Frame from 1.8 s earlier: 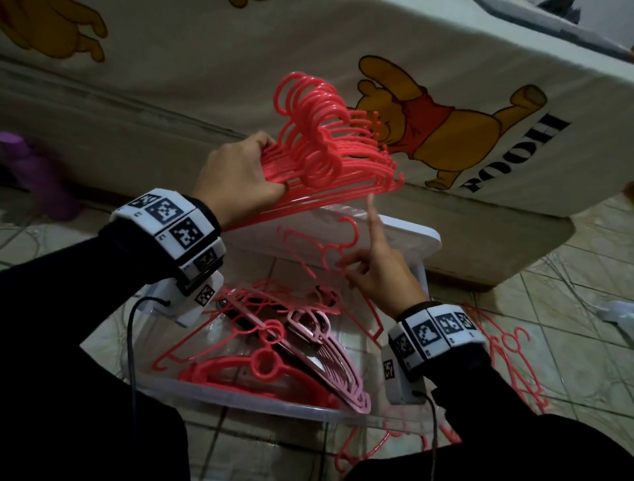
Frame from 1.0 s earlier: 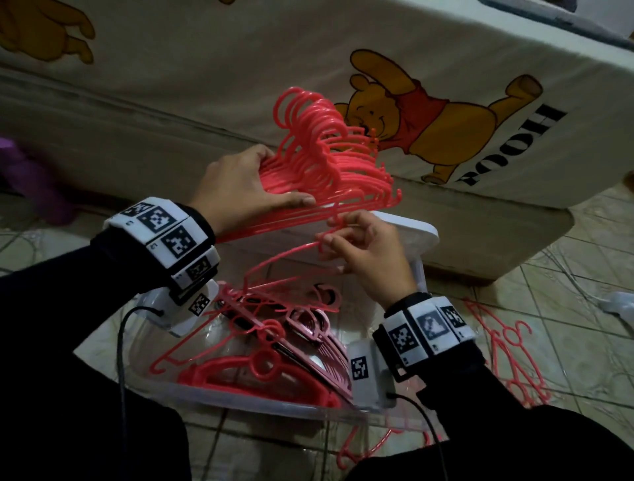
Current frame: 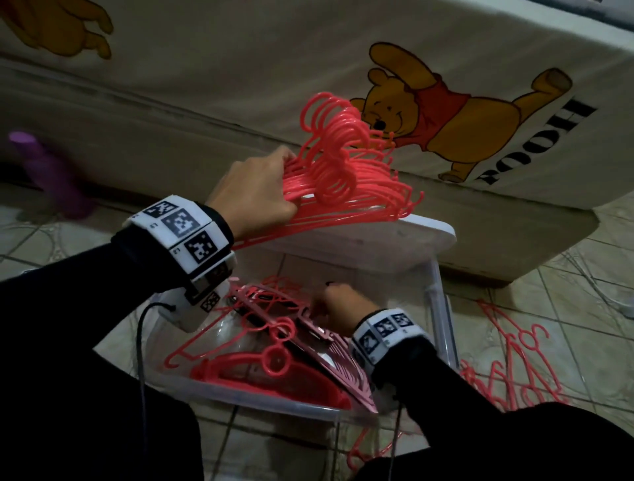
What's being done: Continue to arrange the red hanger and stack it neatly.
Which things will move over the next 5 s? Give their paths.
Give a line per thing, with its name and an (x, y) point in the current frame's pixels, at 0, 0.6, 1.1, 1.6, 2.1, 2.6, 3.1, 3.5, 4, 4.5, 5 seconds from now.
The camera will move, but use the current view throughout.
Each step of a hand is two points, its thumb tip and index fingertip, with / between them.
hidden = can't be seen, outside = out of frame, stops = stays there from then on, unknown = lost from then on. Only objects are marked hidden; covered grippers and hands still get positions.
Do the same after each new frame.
stack of red hangers: (335, 181) (329, 176) (310, 139) (308, 147) (322, 176) (337, 199) (344, 217) (350, 229) (333, 248) (334, 237) (297, 203)
red hanger: (248, 322) (247, 316) (281, 251) (330, 292) (310, 272) (344, 238) (346, 231) hidden hidden hidden hidden
left hand: (294, 205)/(297, 168) (289, 197)/(291, 164) (270, 166)/(264, 123) (267, 167)/(263, 129) (297, 197)/(284, 165) (339, 235)/(307, 188) (315, 235)/(310, 203) (321, 244)/(321, 216) (303, 251)/(309, 229) (300, 228)/(308, 209) (257, 186)/(259, 178)
right hand: (314, 319)/(313, 318) (286, 308)/(282, 304) (338, 226)/(341, 229) (364, 258)/(357, 250) (355, 247)/(352, 242) (362, 193)/(362, 189) (366, 202)/(388, 163) (367, 247)/(380, 184) (360, 244)/(357, 231) (366, 232)/(359, 229) (374, 275)/(386, 251)

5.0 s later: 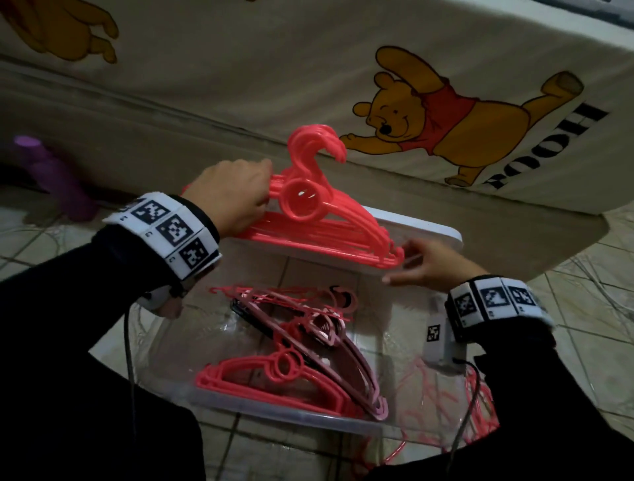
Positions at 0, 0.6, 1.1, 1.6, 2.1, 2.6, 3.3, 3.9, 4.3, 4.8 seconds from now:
stack of red hangers: (302, 208) (315, 207) (314, 194) (308, 163) (308, 177) (315, 182) (307, 166) (280, 132) (323, 180) (319, 182)
red hanger: (282, 295) (292, 295) (290, 268) (302, 254) (323, 291) (342, 297) (350, 297) (372, 243) (392, 179) (380, 182)
left hand: (262, 191)/(264, 184) (279, 192)/(281, 179) (271, 185)/(275, 166) (266, 164)/(267, 148) (269, 175)/(269, 163) (271, 183)/(274, 169) (278, 172)/(265, 155) (293, 151)/(240, 141) (332, 195)/(281, 176) (333, 192)/(281, 193)
right hand: (380, 281)/(391, 257) (330, 310)/(338, 293) (335, 260)/(334, 255) (369, 227)/(362, 231) (368, 291)/(372, 280) (393, 308)/(382, 302) (416, 303)/(403, 303) (407, 289)/(406, 284) (344, 244)/(352, 236) (333, 244)/(342, 239)

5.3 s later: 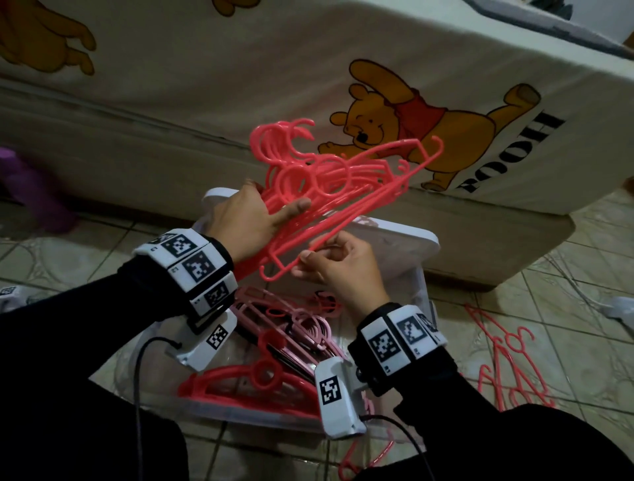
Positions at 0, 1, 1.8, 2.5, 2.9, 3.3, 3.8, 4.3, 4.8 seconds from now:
stack of red hangers: (302, 191) (328, 231) (311, 260) (307, 250) (289, 227) (304, 229) (309, 228) (302, 197) (311, 201)
left hand: (312, 198)/(264, 197) (302, 246)/(298, 218) (281, 260)/(284, 254) (276, 236)/(271, 237) (259, 214)/(258, 215) (272, 219)/(272, 215) (283, 222)/(280, 220) (268, 197)/(267, 187) (274, 197)/(276, 182)
right hand: (304, 257)/(311, 250) (346, 253)/(365, 185) (343, 252)/(336, 246) (334, 263)/(336, 234) (362, 311)/(357, 304) (305, 319)/(313, 296) (327, 289)/(327, 282) (296, 318)/(303, 318) (285, 332)/(287, 326)

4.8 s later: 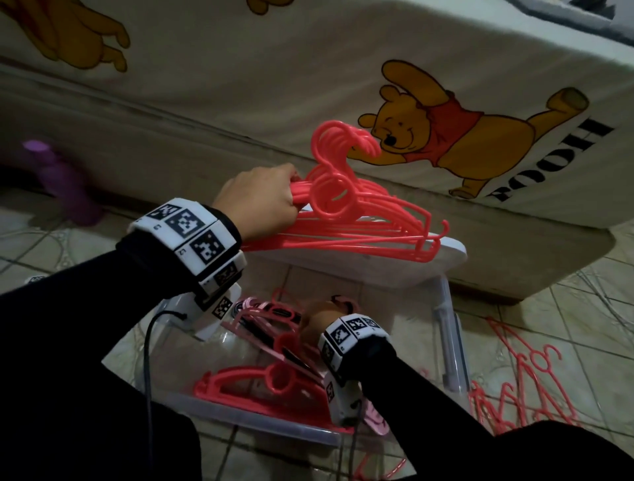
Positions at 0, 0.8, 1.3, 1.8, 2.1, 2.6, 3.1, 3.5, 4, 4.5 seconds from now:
stack of red hangers: (337, 205) (329, 191) (324, 193) (336, 213) (332, 209) (352, 225) (346, 221) (329, 206) (347, 215) (347, 216)
red hanger: (287, 309) (296, 280) (339, 278) (367, 243) (377, 244) (355, 240) hidden hidden hidden hidden
bunch of pink hangers: (297, 347) (297, 347) (297, 347) (297, 347) (297, 347) (297, 347) (297, 347) (297, 347) (321, 344) (319, 342)
left hand: (299, 200)/(302, 183) (293, 193)/(291, 170) (278, 197)/(279, 182) (346, 239)/(304, 210) (338, 234)/(291, 199) (326, 246)/(306, 216) (301, 235)/(307, 205) (279, 217)/(287, 181) (298, 224)/(309, 192) (301, 223)/(311, 193)
right hand: (302, 336)/(303, 330) (332, 280)/(329, 270) (400, 261)/(391, 254) (433, 235)/(427, 225) (446, 230)/(438, 221) (419, 228)/(426, 220) (389, 238)/(391, 224) (388, 277)/(404, 265) (339, 357)/(341, 344) (347, 343)/(345, 336)

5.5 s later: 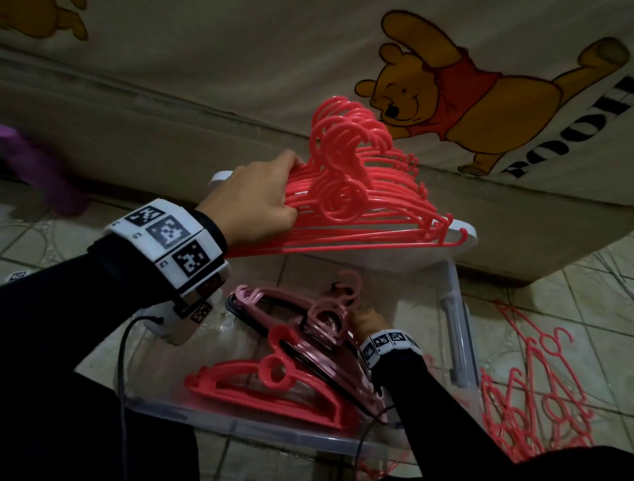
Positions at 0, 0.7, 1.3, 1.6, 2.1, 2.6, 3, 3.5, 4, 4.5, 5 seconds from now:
stack of red hangers: (345, 198) (343, 211) (321, 268) (327, 283) (335, 291) (338, 302) (358, 299) (366, 312) (360, 321) (364, 323) (365, 318)
bunch of pink hangers: (319, 337) (332, 355) stops
left hand: (293, 209)/(304, 171) (291, 219)/(307, 186) (274, 255)/(279, 239) (290, 276)/(299, 267) (300, 281)/(304, 276) (320, 291)/(321, 286) (329, 289)/(333, 271) (334, 257)/(313, 251) (344, 272)/(326, 288) (360, 290)/(355, 318) (352, 277)/(340, 303)
right hand: (349, 327)/(349, 322) (379, 302)/(377, 298) (342, 299)/(365, 207) (353, 300)/(354, 278) (360, 303)/(361, 296) (352, 306)/(352, 287) (377, 300)/(373, 288) (387, 321)/(385, 327) (376, 326)/(381, 330) (355, 337)/(376, 331) (369, 345)/(379, 330)

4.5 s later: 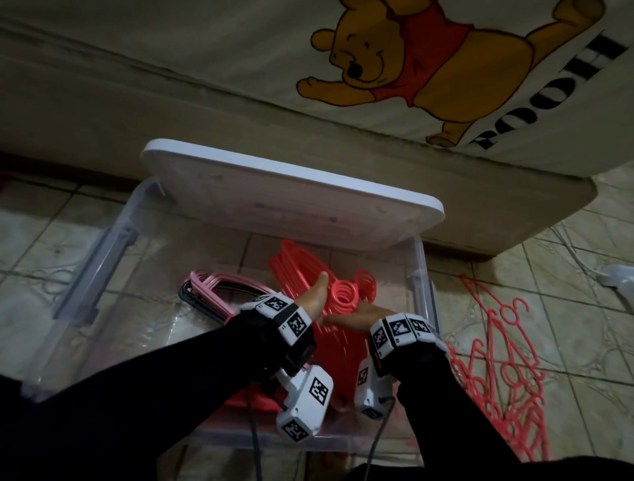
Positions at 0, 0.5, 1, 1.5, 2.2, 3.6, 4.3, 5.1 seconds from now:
stack of red hangers: (330, 305) (332, 300) (334, 297) (336, 299) (337, 300) (336, 308) (331, 301) (343, 314)
left hand: (325, 272)/(321, 301) (316, 258)/(306, 286) (322, 263)/(328, 291) (328, 273)/(336, 310) (329, 236)/(302, 251) (334, 273)/(325, 312) (314, 224)/(306, 248) (343, 226)/(339, 238)
right hand: (321, 321)/(344, 313) (337, 327)/(347, 311) (326, 334)/(350, 308) (351, 311)/(353, 316) (324, 310)/(353, 303) (326, 325)/(357, 301) (347, 319)/(349, 310) (375, 253)/(386, 238)

